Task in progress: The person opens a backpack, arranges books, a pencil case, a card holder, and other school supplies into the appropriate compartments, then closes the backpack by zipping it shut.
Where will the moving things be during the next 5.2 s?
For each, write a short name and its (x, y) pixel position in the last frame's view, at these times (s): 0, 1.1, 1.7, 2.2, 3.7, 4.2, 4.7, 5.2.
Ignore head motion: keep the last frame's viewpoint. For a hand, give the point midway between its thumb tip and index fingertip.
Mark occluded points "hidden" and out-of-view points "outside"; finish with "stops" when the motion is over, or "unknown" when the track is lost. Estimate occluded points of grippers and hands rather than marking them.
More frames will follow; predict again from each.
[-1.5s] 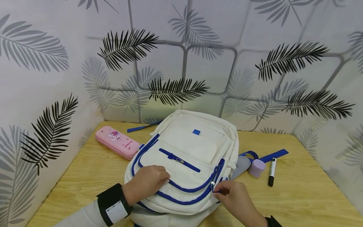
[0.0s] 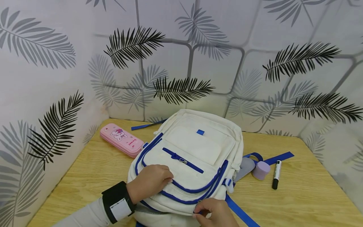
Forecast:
white backpack with blue trim: (187, 163) (187, 163) (187, 162) (187, 163) (188, 162) (189, 162) (194, 162) (200, 163)
left hand: (174, 174) (187, 206) (188, 205) (188, 208) (144, 182) (141, 174) (142, 164) (152, 158)
right hand: (193, 207) (187, 204) (189, 203) (195, 198) (198, 193) (203, 191) (217, 190) (232, 192)

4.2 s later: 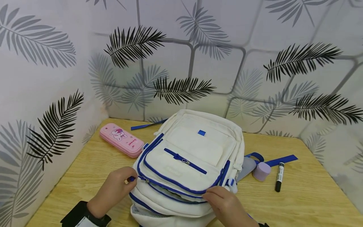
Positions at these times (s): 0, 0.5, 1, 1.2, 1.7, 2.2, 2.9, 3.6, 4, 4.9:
white backpack with blue trim: (190, 163) (194, 163) (200, 164) (203, 164) stops
left hand: (141, 175) (142, 164) (152, 159) (155, 157) (158, 155) (160, 153) (160, 146) (179, 164) (179, 141) (181, 131)
right hand: (204, 192) (218, 191) (233, 193) (236, 193) (238, 193) (238, 193) (238, 189) (242, 168) (244, 147) (260, 136)

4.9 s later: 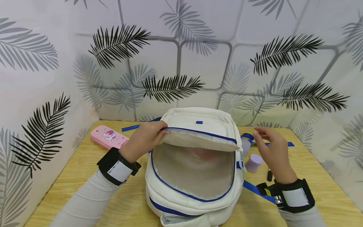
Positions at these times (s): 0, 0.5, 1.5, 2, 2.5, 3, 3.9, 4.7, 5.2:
small purple cylinder with yellow end: (254, 163) (253, 162) (233, 166) (208, 169) (208, 171) stops
left hand: (170, 130) (170, 131) (170, 131) (170, 131) (170, 132) (171, 133) (168, 138) (129, 132) (127, 132)
right hand: (247, 130) (245, 155) (232, 160) (209, 164) (208, 166) (219, 168) (216, 146) stops

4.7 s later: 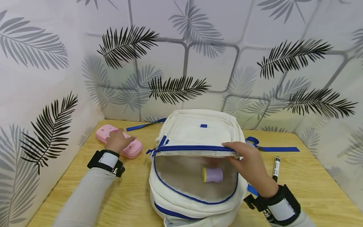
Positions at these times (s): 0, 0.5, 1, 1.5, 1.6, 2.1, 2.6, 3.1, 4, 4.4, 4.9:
pink cartoon pencil case: (119, 141) (119, 140) (119, 141) (116, 145) (115, 145) (116, 147) (121, 142) (140, 156) (176, 190) (180, 181) (185, 179)
left hand: (134, 132) (132, 132) (135, 133) (130, 137) (127, 138) (125, 141) (128, 138) (141, 155) (173, 190) (182, 179) (187, 173)

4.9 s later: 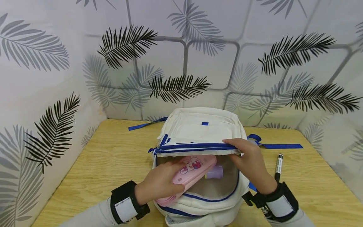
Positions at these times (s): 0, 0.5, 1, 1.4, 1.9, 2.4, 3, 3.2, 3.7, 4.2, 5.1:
pink cartoon pencil case: (185, 177) (186, 172) (186, 171) (184, 172) (191, 165) (196, 161) (191, 163) (191, 163) hidden hidden hidden
left hand: (188, 171) (190, 160) (181, 174) (174, 180) (182, 171) (195, 145) (182, 168) (168, 161) (153, 136) (159, 146) (156, 150)
right hand: (224, 144) (224, 145) (224, 144) (224, 144) (224, 144) (225, 144) (225, 145) (224, 146) (226, 162) (222, 180) (217, 188)

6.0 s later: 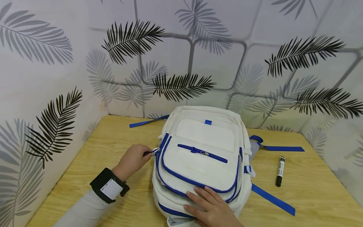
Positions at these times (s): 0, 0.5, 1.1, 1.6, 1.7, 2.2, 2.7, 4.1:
left hand: (157, 151) (156, 155) (153, 151) (154, 160) (154, 161) (154, 169) (156, 176) (169, 192)

